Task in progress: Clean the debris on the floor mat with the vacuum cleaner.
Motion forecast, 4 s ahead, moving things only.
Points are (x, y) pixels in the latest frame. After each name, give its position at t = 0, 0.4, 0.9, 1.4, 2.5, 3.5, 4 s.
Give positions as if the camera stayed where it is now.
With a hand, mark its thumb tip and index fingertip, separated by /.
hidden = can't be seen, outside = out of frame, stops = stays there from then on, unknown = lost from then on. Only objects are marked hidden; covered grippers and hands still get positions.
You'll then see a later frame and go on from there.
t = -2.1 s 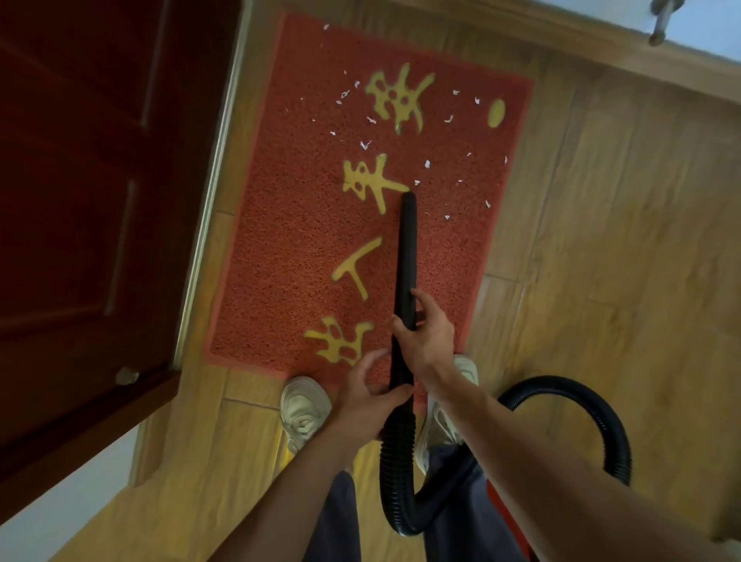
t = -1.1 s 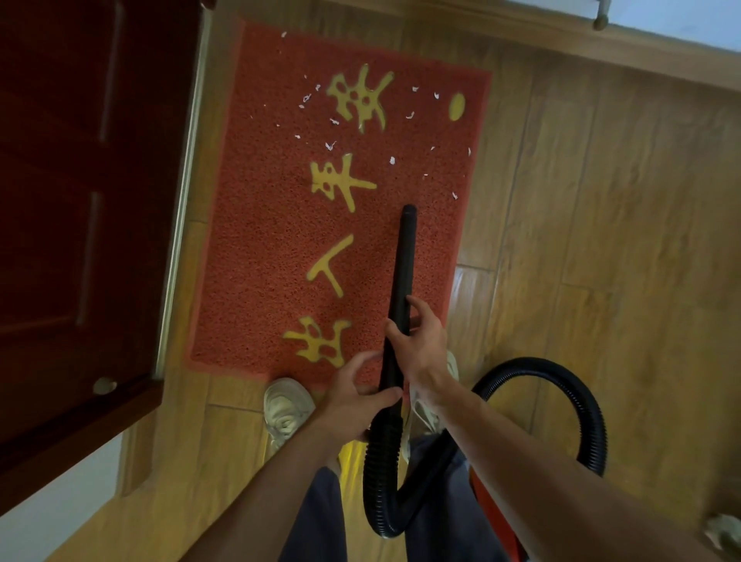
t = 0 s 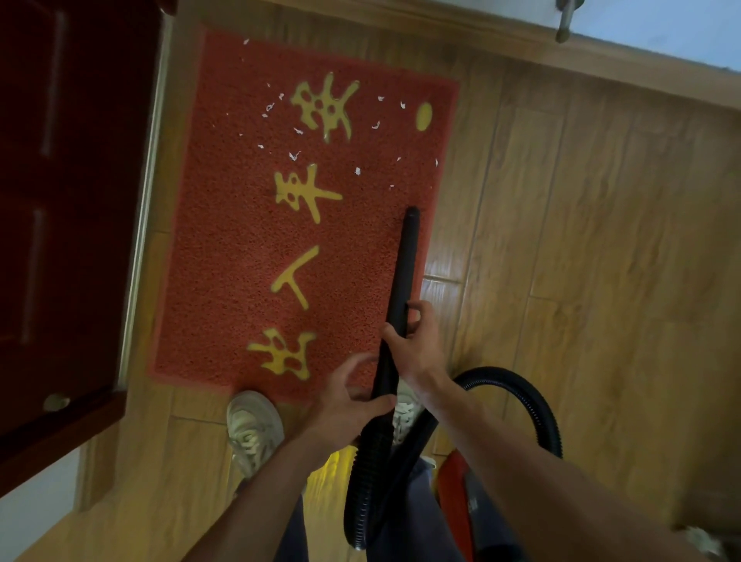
black vacuum hose with crevice nozzle: (390, 345) (391, 341) (380, 323) (361, 308) (387, 294) (408, 313) (417, 317)
left hand: (397, 400)/(387, 356) (398, 400)/(386, 351) (387, 374)/(378, 331) (371, 360)/(358, 320) (397, 343)/(388, 302) (413, 365)/(406, 320) (424, 374)/(415, 328)
right hand: (385, 322)/(401, 304) (390, 322)/(404, 304) (374, 300)/(389, 282) (353, 289)/(368, 269) (379, 275)/(391, 257) (401, 292)/(415, 279) (406, 298)/(421, 285)

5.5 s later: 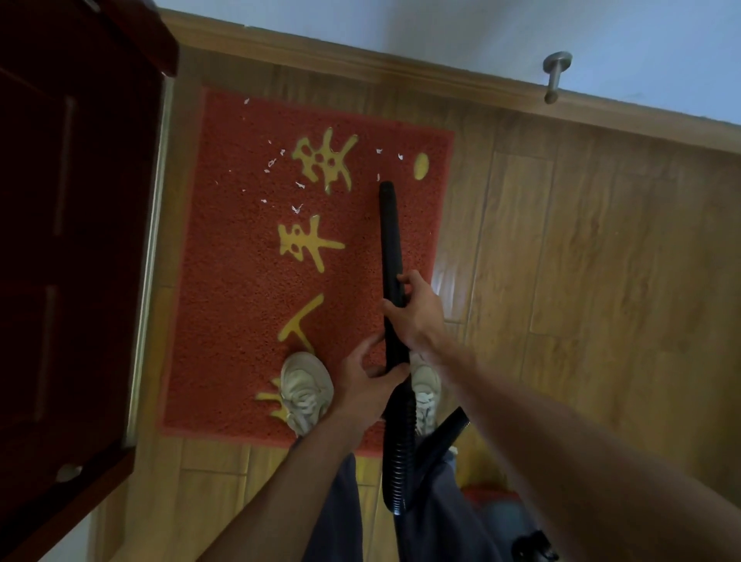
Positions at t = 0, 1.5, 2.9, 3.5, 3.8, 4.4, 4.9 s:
black vacuum hose with crevice nozzle: (396, 319) (406, 280) (347, 319) (337, 330) (329, 343) (322, 345) (307, 343)
left hand: (409, 364)/(394, 328) (418, 324)/(404, 287) (358, 374)/(346, 340) (350, 384)/(337, 348) (346, 401)/(331, 365) (341, 403)/(325, 370) (326, 395)/(310, 364)
right hand: (383, 298)/(394, 284) (395, 264)/(408, 246) (335, 307)/(347, 285) (324, 318)/(336, 294) (314, 333)/(326, 306) (308, 336)/(317, 309) (293, 333)/(299, 307)

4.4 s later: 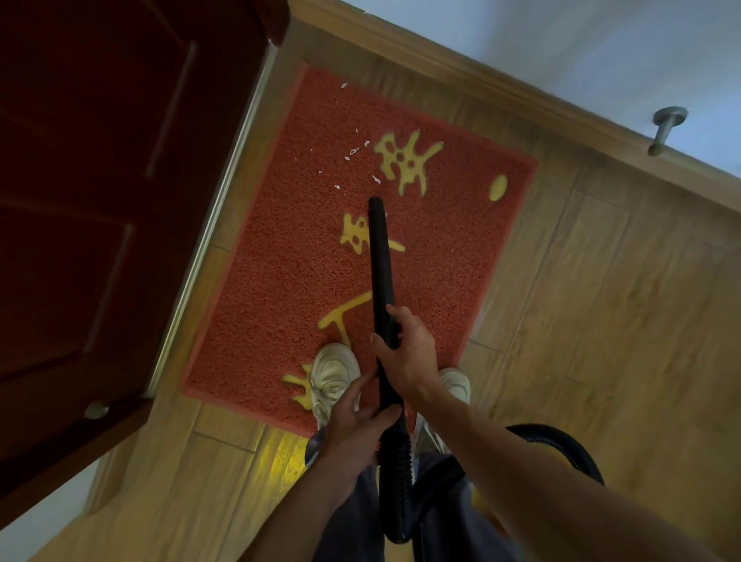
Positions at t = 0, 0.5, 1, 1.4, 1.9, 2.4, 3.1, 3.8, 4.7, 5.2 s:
black vacuum hose with crevice nozzle: (388, 345) (372, 339) (360, 329) (348, 314) (335, 301) (329, 293) (340, 284) (335, 289) (374, 319) (383, 312)
left hand: (402, 409)/(386, 371) (388, 397)/(373, 361) (380, 384)/(363, 351) (372, 365)/(354, 334) (358, 348)/(341, 323) (354, 336)/(334, 313) (363, 322)/(346, 301) (358, 329)/(341, 307) (389, 371)/(375, 340) (396, 365)/(381, 333)
right hand: (374, 333)/(386, 308) (358, 326)/(367, 302) (346, 319)/(356, 292) (334, 302)/(341, 273) (323, 291)/(328, 261) (316, 280)/(321, 250) (326, 272)/(332, 243) (321, 275)/(328, 246) (361, 304)/(371, 277) (368, 296)/(380, 269)

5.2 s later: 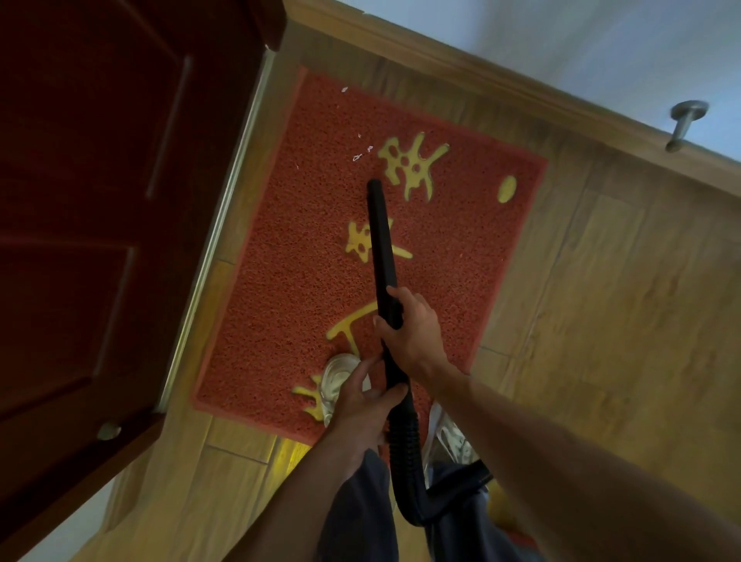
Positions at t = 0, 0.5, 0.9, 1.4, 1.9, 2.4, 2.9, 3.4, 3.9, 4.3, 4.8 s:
black vacuum hose with crevice nozzle: (393, 329) (374, 302) (377, 300) (373, 283) (371, 264) (361, 248) (362, 239) (367, 231) (348, 245) (348, 261) (324, 300)
left hand: (408, 386)/(392, 351) (396, 352)/(379, 323) (395, 349)/(382, 320) (394, 332)/(382, 306) (389, 314)/(373, 285) (379, 297)/(363, 265) (379, 282)/(361, 248) (382, 271)/(367, 239) (366, 289)/(349, 257) (366, 311)/(349, 278) (347, 349)/(325, 317)
right hand: (377, 313)/(388, 284) (359, 289)/(370, 256) (364, 286)/(374, 256) (363, 269)/(371, 239) (357, 252)/(367, 224) (346, 238)/(357, 212) (348, 228)/(358, 200) (355, 216)/(366, 189) (336, 231)/(346, 204) (336, 247)/(345, 221) (311, 289)/(317, 263)

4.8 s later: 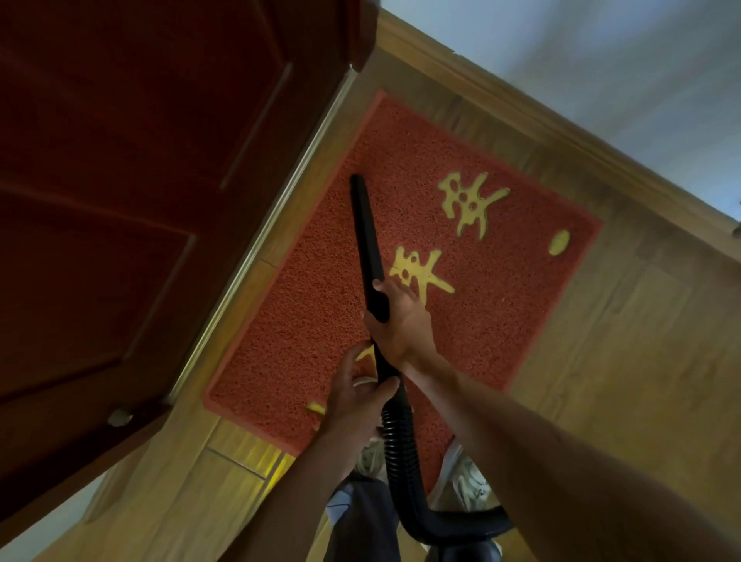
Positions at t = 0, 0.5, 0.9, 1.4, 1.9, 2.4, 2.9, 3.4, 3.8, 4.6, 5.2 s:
black vacuum hose with crevice nozzle: (380, 324) (447, 336) (502, 341) (519, 343) (559, 374) (561, 414) (504, 453) (456, 437) (445, 437) (370, 481) (334, 499)
left hand: (399, 380)/(380, 342) (460, 390)/(448, 352) (508, 394)/(498, 355) (528, 394)/(518, 355) (562, 425)/(562, 384) (562, 474)/(564, 430) (508, 522)/(508, 478) (476, 509)/(463, 467) (467, 510)/(451, 467) outside/(374, 514) outside/(342, 533)
right hand: (366, 310)/(375, 284) (437, 314)/(448, 291) (493, 316)/(507, 298) (508, 318)/(522, 299) (552, 347)/(566, 333) (553, 384)/(564, 371) (488, 420)/(503, 404) (440, 410)/(448, 391) (429, 415)/(434, 394) (350, 458)/(362, 422) (314, 483)/(324, 443)

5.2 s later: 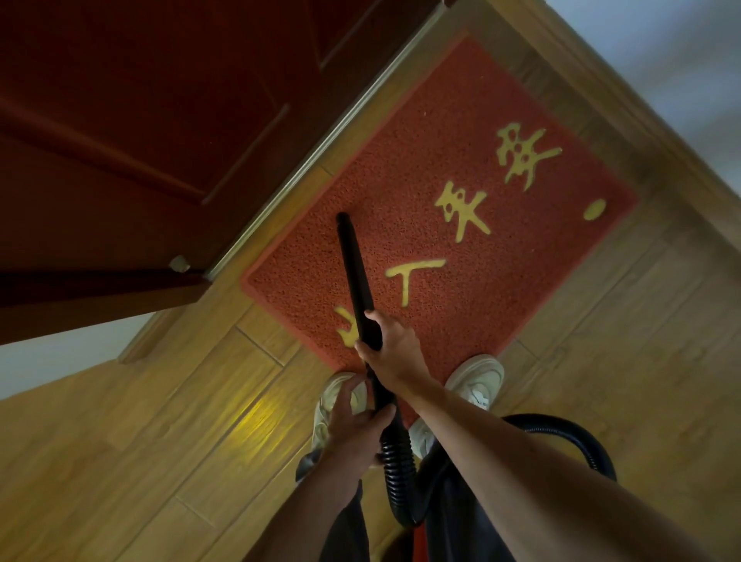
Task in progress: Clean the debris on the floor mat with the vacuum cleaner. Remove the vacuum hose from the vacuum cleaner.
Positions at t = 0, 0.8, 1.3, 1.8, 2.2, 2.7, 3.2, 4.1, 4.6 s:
black vacuum hose with crevice nozzle: (373, 351) (387, 371) (416, 415) (425, 444) (413, 484) (404, 518) (356, 505) outside outside
left hand: (396, 410)/(378, 375) (380, 435)/(383, 397) (402, 478)/(408, 437) (407, 508)/(419, 470) (400, 557)/(403, 507) outside/(397, 544) outside/(348, 535) outside outside
right hand: (356, 339)/(367, 312) (377, 353)/(396, 336) (416, 393)/(436, 377) (426, 423)/(446, 409) (413, 461)/(430, 446) (403, 491)/(421, 469) (356, 481)/(378, 454) outside outside

